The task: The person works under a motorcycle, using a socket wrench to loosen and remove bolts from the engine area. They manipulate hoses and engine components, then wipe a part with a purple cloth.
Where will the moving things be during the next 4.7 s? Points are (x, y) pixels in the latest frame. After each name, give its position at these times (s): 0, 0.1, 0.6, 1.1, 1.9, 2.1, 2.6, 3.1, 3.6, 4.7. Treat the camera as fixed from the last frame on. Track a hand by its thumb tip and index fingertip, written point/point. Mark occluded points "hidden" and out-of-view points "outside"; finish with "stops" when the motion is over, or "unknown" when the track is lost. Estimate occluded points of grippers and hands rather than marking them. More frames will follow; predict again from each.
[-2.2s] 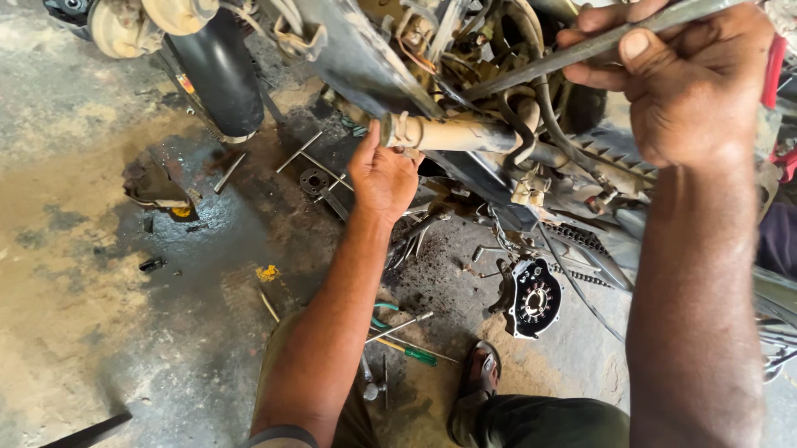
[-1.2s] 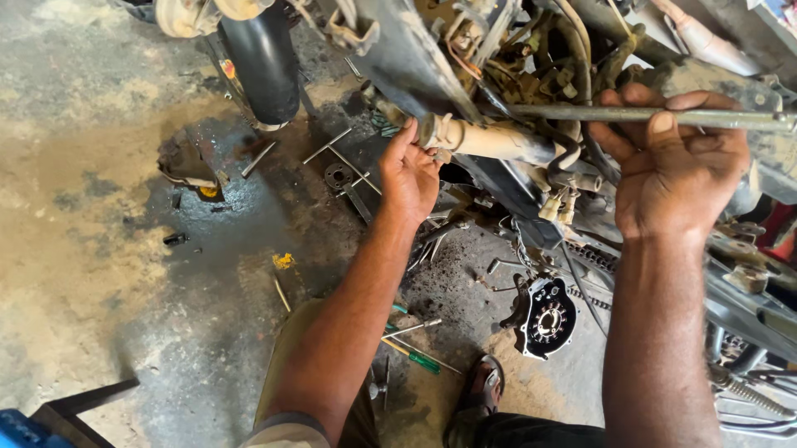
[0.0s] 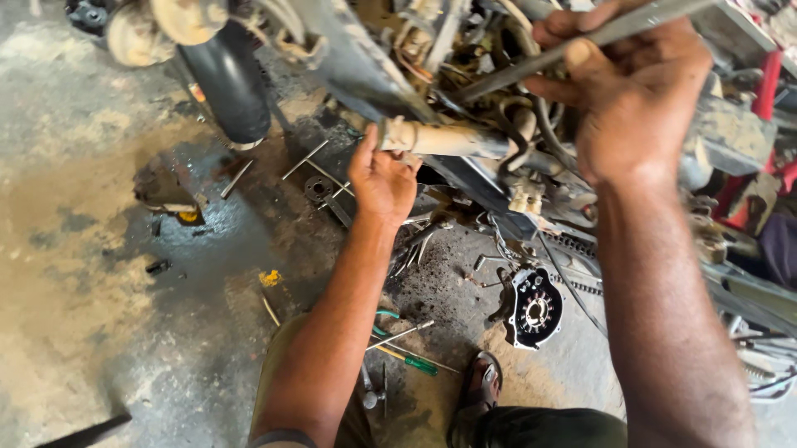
long steel socket wrench with sliding T-bar: (579, 46) (581, 50) (556, 37) (605, 95) (567, 122) (573, 116) (577, 103) (618, 77) (655, 192) (423, 363)
left hand: (371, 130)/(392, 129) (369, 136)/(389, 128) (358, 144)/(382, 130) (358, 142)/(381, 133) (376, 145)/(373, 138) (379, 146)/(377, 134) (384, 141)/(387, 132) (397, 134)/(396, 116) (353, 154)/(354, 135) unknown
right hand: (582, 41)/(592, 17) (581, 37)/(594, 16) (545, 31)/(550, 15) (624, 84)/(629, 73) (587, 117)/(601, 106) (587, 114)/(600, 102) (584, 100)/(598, 83) (634, 57)/(642, 44) (732, 301)/(740, 298) (441, 371)/(417, 357)

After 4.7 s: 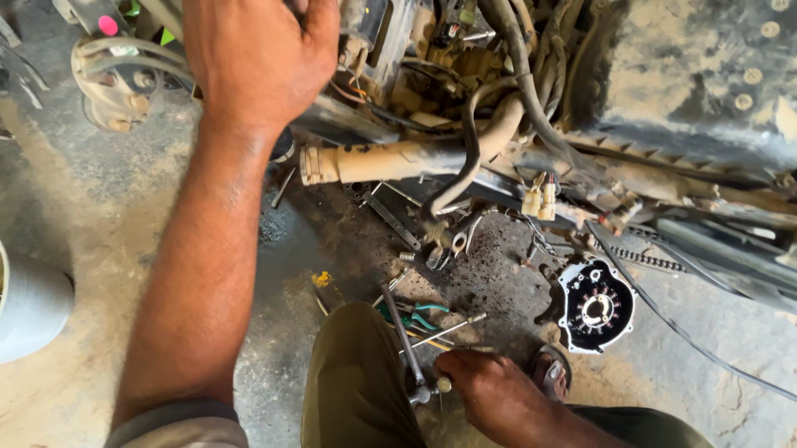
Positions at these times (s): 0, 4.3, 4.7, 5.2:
long steel socket wrench with sliding T-bar: (448, 377) (534, 309) (584, 289) (584, 294)
right hand: (469, 387)/(441, 372) (538, 308)/(543, 304) (634, 296)/(662, 282) (694, 291)/(675, 266)

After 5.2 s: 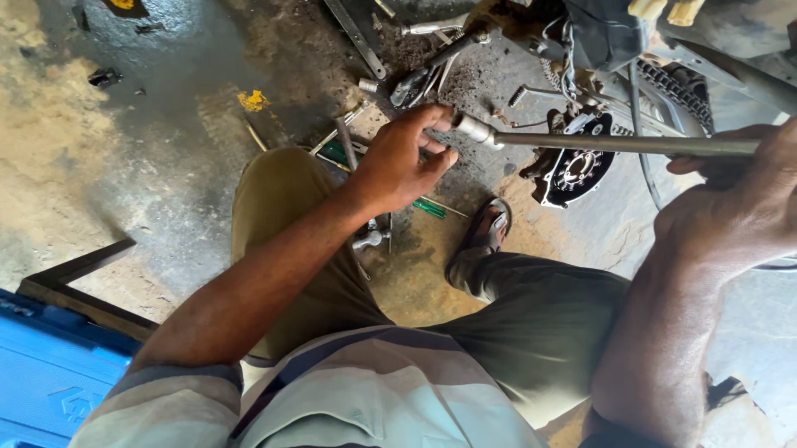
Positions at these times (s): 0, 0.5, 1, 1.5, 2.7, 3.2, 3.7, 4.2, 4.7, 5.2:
long steel socket wrench with sliding T-bar: (623, 144) (623, 146) (655, 144) (639, 156) (628, 199) (677, 242) (531, 183) (377, 130) (331, 86) (339, 89)
left hand: (455, 157)/(449, 116) (459, 148)/(458, 118) (438, 140)/(429, 108) (449, 111)/(452, 116) unknown
right hand: (773, 148)/(751, 119) outside/(722, 158) (789, 134)/(744, 151) (768, 163)/(760, 157) (558, 186)/(554, 180) (665, 232)/(658, 235) (489, 173)/(481, 166) (359, 136)/(351, 126) (291, 88)/(278, 81) (293, 79)/(291, 86)

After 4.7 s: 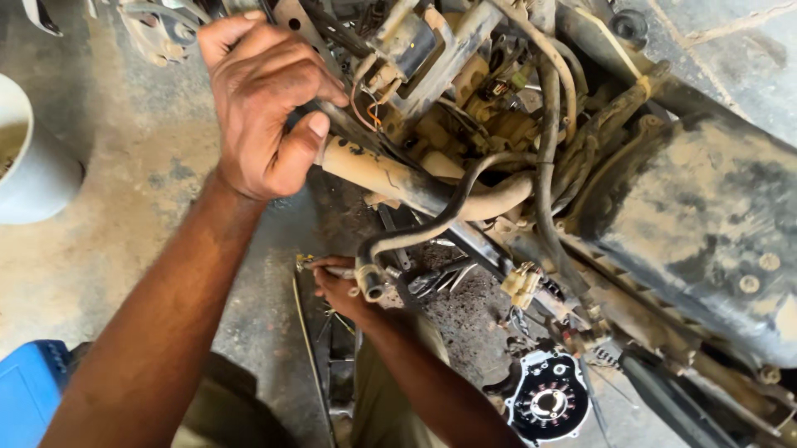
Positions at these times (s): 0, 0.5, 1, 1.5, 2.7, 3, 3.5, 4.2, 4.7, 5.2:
long steel socket wrench with sliding T-bar: (339, 271) (354, 272) (369, 280) (345, 301) (674, 156) (697, 175) (680, 136) (639, 129) (642, 112) (660, 108)
left hand: (326, 131)/(329, 106) (323, 120)/(342, 112) (324, 118)/(338, 109) (325, 118)/(342, 106) (376, 92)/(358, 102) (473, 153)/(455, 38) (518, 117)/(504, 31) (455, 102)/(442, 40) (420, 78)/(411, 23) (529, 127)/(531, 46)
right hand: (310, 266)/(303, 260) (323, 259)/(321, 262) (332, 263)/(330, 265) (333, 298)/(324, 294) outside/(765, 202) outside/(769, 204) outside/(737, 150) (762, 150)/(678, 130) (731, 120)/(652, 90) outside/(715, 110)

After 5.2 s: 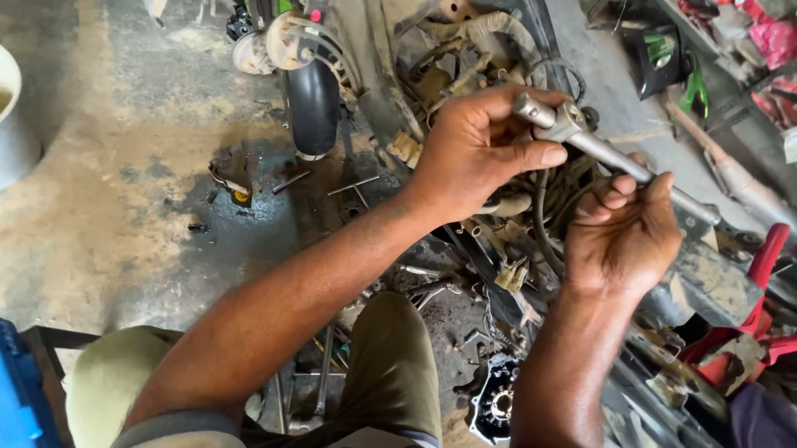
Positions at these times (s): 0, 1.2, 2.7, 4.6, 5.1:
long steel socket wrench with sliding T-bar: (616, 159) (523, 118) (481, 105) hidden (698, 98)
left hand: (555, 155)/(561, 112) (510, 94)/(540, 93) (419, 51)/(427, 107) (709, 133)/(739, 95) (652, 136)/(650, 95)
right hand: (678, 178)/(639, 168) (546, 149)/(554, 123) (624, 165)/(654, 140) (767, 177)/(757, 146) outside/(747, 101)

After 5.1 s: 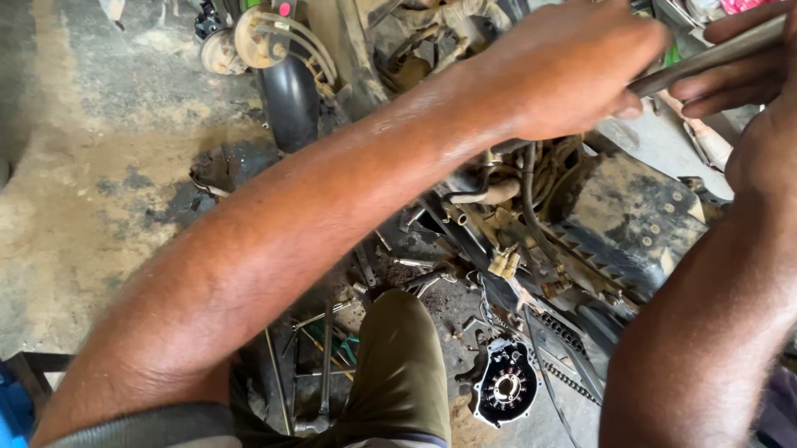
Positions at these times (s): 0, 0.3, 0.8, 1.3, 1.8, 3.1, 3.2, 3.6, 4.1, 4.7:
long steel socket wrench with sliding T-bar: (679, 71) (615, 105) (579, 164) (586, 165) (591, 165) (567, 191) (571, 185) (570, 174) (564, 162) (557, 196)
left hand: (636, 113)/(631, 71) (443, 132)/(438, 138) (401, 215)/(396, 208) (388, 201)/(398, 188) (393, 199)/(399, 197) (394, 190)/(392, 187) (395, 190)/(394, 187) (391, 191)/(393, 190) (397, 203)/(402, 204) (415, 216)/(414, 211)
right hand: outside/(726, 71) outside/(708, 104) (715, 196)/(674, 165) (716, 180)/(652, 173) (677, 154)/(679, 142) (630, 192)/(657, 191) (625, 181)/(654, 179) (615, 168)/(660, 162) (614, 154)/(643, 153) (638, 204)/(649, 207)

